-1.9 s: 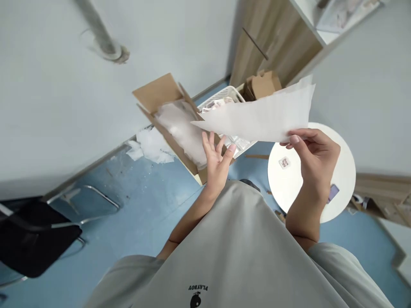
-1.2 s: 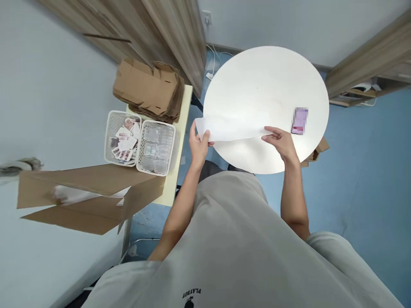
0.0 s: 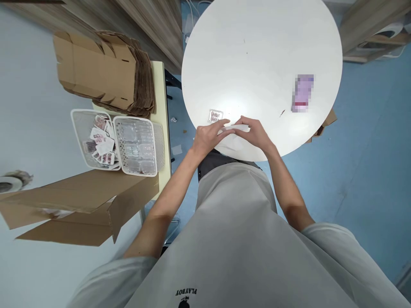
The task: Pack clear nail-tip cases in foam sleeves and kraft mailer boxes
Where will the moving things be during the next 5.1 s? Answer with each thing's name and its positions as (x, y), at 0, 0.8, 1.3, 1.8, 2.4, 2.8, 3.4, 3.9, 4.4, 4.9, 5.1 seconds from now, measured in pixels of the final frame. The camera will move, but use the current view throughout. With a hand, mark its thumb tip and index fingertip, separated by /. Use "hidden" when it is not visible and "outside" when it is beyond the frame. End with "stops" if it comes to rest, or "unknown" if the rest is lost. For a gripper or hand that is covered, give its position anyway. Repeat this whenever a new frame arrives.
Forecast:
white foam sleeve: (236, 127) (246, 108) (247, 107) (246, 107) (239, 120) (242, 123) (245, 122) (246, 122) (245, 123) (245, 109) (246, 106)
clear nail-tip case: (216, 116) (216, 116) (216, 116) (216, 116) (215, 125) (231, 128) (234, 126) stops
left hand: (233, 130)/(225, 126) (242, 94)/(240, 97) (253, 79)/(251, 82) (243, 83)/(244, 75) (217, 131)/(214, 118) (230, 135)/(233, 122) (234, 134)/(236, 120) (240, 133)/(239, 117) (244, 131)/(243, 120) (239, 120)/(237, 113) (251, 120)/(246, 103)
right hand: (228, 130)/(230, 129) (256, 109)/(260, 107) (233, 127)/(237, 111) (239, 147)/(235, 137) (239, 148)/(235, 137) (253, 136)/(257, 128) (255, 135)/(255, 135) (259, 133)/(263, 128) (255, 134)/(257, 129) (231, 134)/(231, 132) (239, 135)/(237, 133)

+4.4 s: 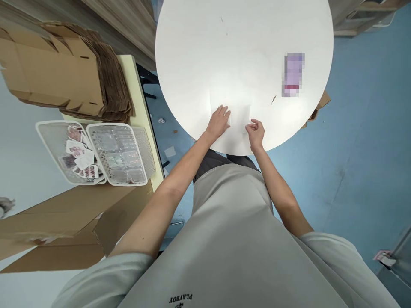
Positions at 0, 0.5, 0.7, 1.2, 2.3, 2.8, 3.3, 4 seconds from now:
white foam sleeve: (235, 115) (233, 100) (234, 96) (230, 90) (224, 93) (218, 95) (215, 97) (213, 94)
left hand: (235, 125)/(233, 112) (228, 113)/(225, 105) (241, 111)/(234, 93) (251, 100)/(242, 84) unknown
right hand: (247, 126)/(249, 120) (222, 129)/(221, 127) (230, 129)/(228, 127) (236, 131)/(234, 130) (225, 132)/(220, 132) (215, 129)/(211, 129) (223, 128)/(219, 121) (221, 127)/(218, 115)

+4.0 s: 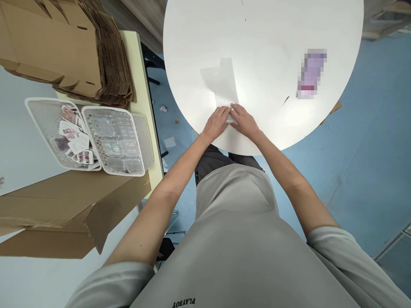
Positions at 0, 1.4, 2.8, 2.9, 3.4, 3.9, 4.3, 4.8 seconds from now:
white foam sleeve: (222, 87) (229, 83) (229, 82) (229, 83) (228, 79) (229, 88) (228, 105) (228, 105)
left hand: (230, 123)/(233, 109) (230, 102)/(228, 104) (224, 71)/(221, 72) (225, 69)/(221, 70) (235, 108)/(236, 96) (229, 112)/(232, 98) (229, 121)/(227, 115) (224, 110)/(220, 115)

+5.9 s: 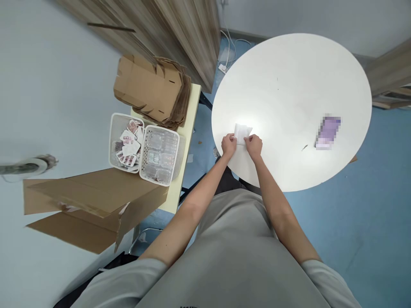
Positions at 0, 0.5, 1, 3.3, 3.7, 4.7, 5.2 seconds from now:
white foam sleeve: (242, 134) (236, 116) (236, 115) (230, 116) stops
kraft mailer box: (149, 89) (149, 89) (149, 89) hidden (243, 75) (263, 136) (260, 139)
left hand: (235, 139)/(235, 136) (225, 118)/(224, 115) (203, 102)/(201, 93) unknown
right hand: (246, 138)/(247, 140) (234, 116)/(236, 117) (225, 110)/(227, 112) (234, 129)/(228, 131) (275, 131)/(270, 130) (271, 141)/(276, 135) (254, 150)/(271, 137)

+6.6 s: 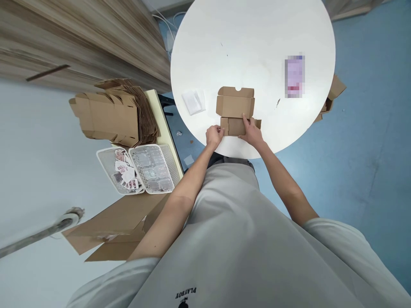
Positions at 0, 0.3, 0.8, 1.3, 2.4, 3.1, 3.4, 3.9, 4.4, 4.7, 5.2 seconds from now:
white foam sleeve: (193, 102) (193, 102) (193, 102) (193, 102) (193, 102) (195, 103) (194, 102) (215, 134) (236, 129) stops
left hand: (223, 129)/(222, 130) (220, 130)/(222, 132) (219, 130)/(221, 130) (219, 130)/(222, 130) (222, 128)/(220, 130) (197, 106)/(186, 104) (196, 109)/(191, 106) (215, 140)/(212, 133) (228, 135)/(230, 127) (228, 136)/(230, 129) (223, 134)/(223, 126)
right hand: (237, 137)/(243, 112) (238, 139)/(241, 115) (247, 130)/(254, 118) (250, 132)/(250, 132) (248, 132)/(249, 135) (261, 156)/(257, 161) (260, 153)/(256, 159) (217, 140)/(221, 138) (237, 130)/(241, 135) (237, 128)/(238, 132) (238, 125)/(238, 127)

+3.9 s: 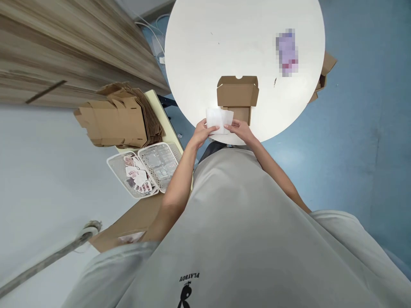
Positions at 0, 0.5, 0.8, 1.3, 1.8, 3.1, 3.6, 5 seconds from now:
white foam sleeve: (220, 121) (238, 114) (235, 115) (235, 114) (235, 117) (233, 121) hidden hidden
kraft mailer box: (238, 101) (238, 101) (238, 101) (236, 99) (234, 102) (234, 111) (234, 125) (236, 118)
left hand: (220, 126)/(216, 121) (231, 121)/(231, 114) (230, 124)/(231, 117) (225, 122)/(224, 115) (222, 120)/(222, 120) (225, 110)/(221, 100) (220, 131)/(222, 118) (222, 121)/(224, 113)
right hand: (222, 124)/(225, 124) (238, 115)/(244, 120) (238, 115)/(240, 118) (239, 111)/(239, 114) (246, 111)/(248, 111) (245, 113)/(245, 103) (248, 129)/(243, 120) (250, 124)/(248, 116)

